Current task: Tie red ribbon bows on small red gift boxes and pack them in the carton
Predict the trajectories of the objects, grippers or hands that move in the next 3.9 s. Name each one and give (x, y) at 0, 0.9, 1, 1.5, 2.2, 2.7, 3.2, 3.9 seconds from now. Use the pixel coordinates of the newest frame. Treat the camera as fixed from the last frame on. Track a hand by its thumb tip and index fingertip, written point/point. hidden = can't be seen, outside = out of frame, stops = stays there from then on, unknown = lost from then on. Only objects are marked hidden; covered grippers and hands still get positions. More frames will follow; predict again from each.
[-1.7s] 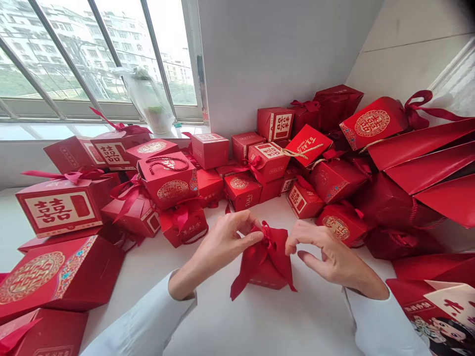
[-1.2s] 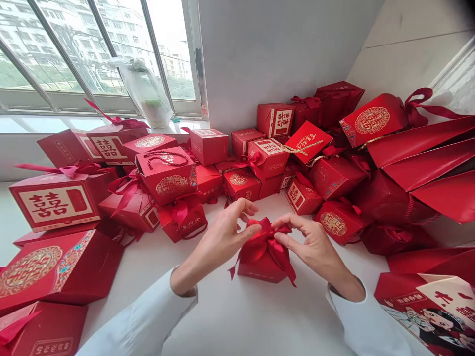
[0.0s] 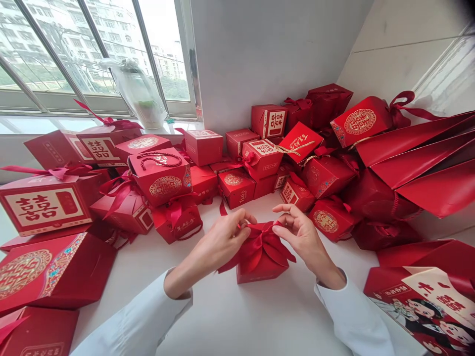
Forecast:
left hand: (253, 226)/(256, 230) (261, 232)/(250, 244) (258, 230)/(247, 243) (267, 241)/(256, 239) (240, 220)/(228, 226) (243, 236)/(244, 224) (255, 240)/(238, 245) (250, 235)/(229, 243)
right hand: (273, 226)/(274, 213) (278, 222)/(281, 208) (279, 220)/(282, 207) (279, 233)/(275, 209) (338, 205)/(331, 192) (298, 227)/(292, 215) (275, 247)/(286, 249) (283, 228)/(280, 217)

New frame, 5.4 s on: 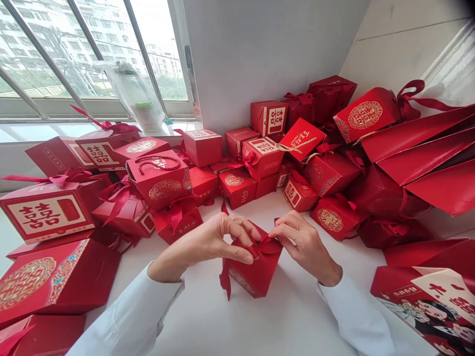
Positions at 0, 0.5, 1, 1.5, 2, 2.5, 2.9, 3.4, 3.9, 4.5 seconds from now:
small red gift box with ribbon: (256, 261) (255, 257) (255, 256) (256, 256) (257, 262) (258, 269) (253, 275) (256, 275) (255, 266) (260, 268)
left hand: (257, 264)/(255, 261) (263, 240)/(265, 240) (262, 241)/(267, 234) (262, 235)/(253, 223) (267, 250)/(260, 240) (269, 258)/(265, 218) (270, 263)/(254, 254) (268, 254)/(264, 251) (262, 240)/(262, 243) (261, 238)/(264, 242)
right hand: (279, 230)/(269, 239) (281, 229)/(269, 236) (280, 230)/(271, 234) (286, 227)/(280, 229) (286, 226)/(279, 229) (273, 218)/(273, 224) (249, 216)/(250, 231) (276, 347)/(263, 318) (260, 250)/(265, 260) (269, 243)/(271, 235)

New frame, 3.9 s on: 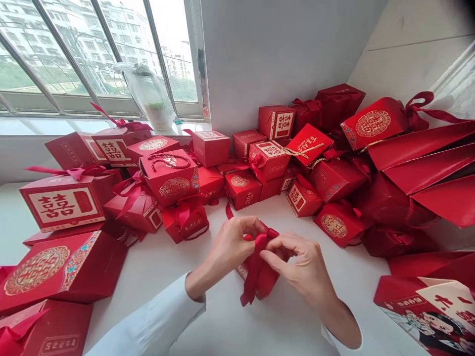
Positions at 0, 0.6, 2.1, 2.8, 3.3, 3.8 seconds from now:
small red gift box with ribbon: (261, 265) (266, 266) (266, 262) (269, 259) (269, 258) (273, 255)
left hand: (268, 240)/(268, 243) (267, 239)/(269, 242) (272, 231)/(272, 239) (270, 228)/(269, 227) (270, 228)/(268, 222) (273, 238)/(271, 223)
right hand: (265, 250)/(270, 260) (276, 243)/(278, 236) (275, 232)/(271, 225) (272, 237)/(268, 238) (273, 234)/(281, 243) (289, 225)/(275, 210)

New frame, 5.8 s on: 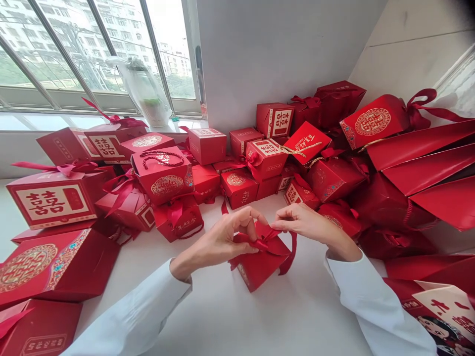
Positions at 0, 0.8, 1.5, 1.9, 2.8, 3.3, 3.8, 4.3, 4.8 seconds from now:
left hand: (260, 247)/(265, 230) (262, 250)/(264, 229) (262, 247)/(259, 249) (260, 249)/(262, 251) (264, 237)/(261, 243) (266, 233)/(260, 237) (253, 230)/(257, 219) (253, 233)/(257, 227) (262, 237)/(262, 227)
right hand: (272, 226)/(284, 235) (269, 217)/(278, 228) (258, 233)/(258, 226) (258, 247)/(247, 244) (264, 240)/(261, 229) (265, 244)/(257, 234) (261, 241)/(265, 243) stops

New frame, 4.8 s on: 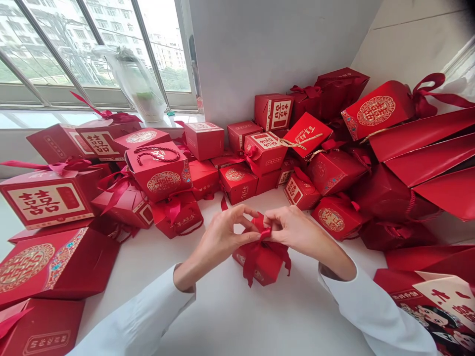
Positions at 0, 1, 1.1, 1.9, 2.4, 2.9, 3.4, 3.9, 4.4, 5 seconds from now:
left hand: (261, 232)/(261, 221) (260, 225)/(260, 215) (261, 229)/(261, 214) (260, 227)/(255, 213) (260, 227)/(255, 215) (249, 226)/(247, 214) (246, 224)/(245, 225) (257, 241)/(250, 244) (262, 250)/(264, 266) (288, 269)/(294, 252)
right hand: (260, 236)/(268, 238) (259, 236)/(270, 238) (260, 237)/(270, 238) (269, 236)/(266, 228) (269, 226)/(273, 234) (284, 224)/(289, 231) (291, 228)/(294, 231) (277, 238)/(291, 239) (280, 229)/(286, 228) (274, 225)/(275, 222)

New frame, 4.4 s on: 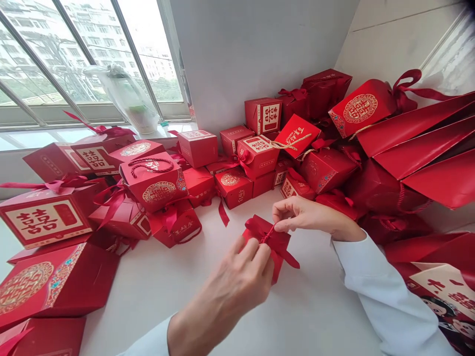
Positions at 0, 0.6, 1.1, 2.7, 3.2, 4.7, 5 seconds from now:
left hand: (258, 253)/(261, 269) (285, 270)/(290, 253) (278, 262)/(287, 270) unknown
right hand: (275, 231)/(281, 229) (269, 228)/(271, 224) (270, 233)/(265, 229) (277, 239)/(265, 223) (281, 231)/(274, 215) (272, 220)/(268, 208) (273, 220)/(267, 209)

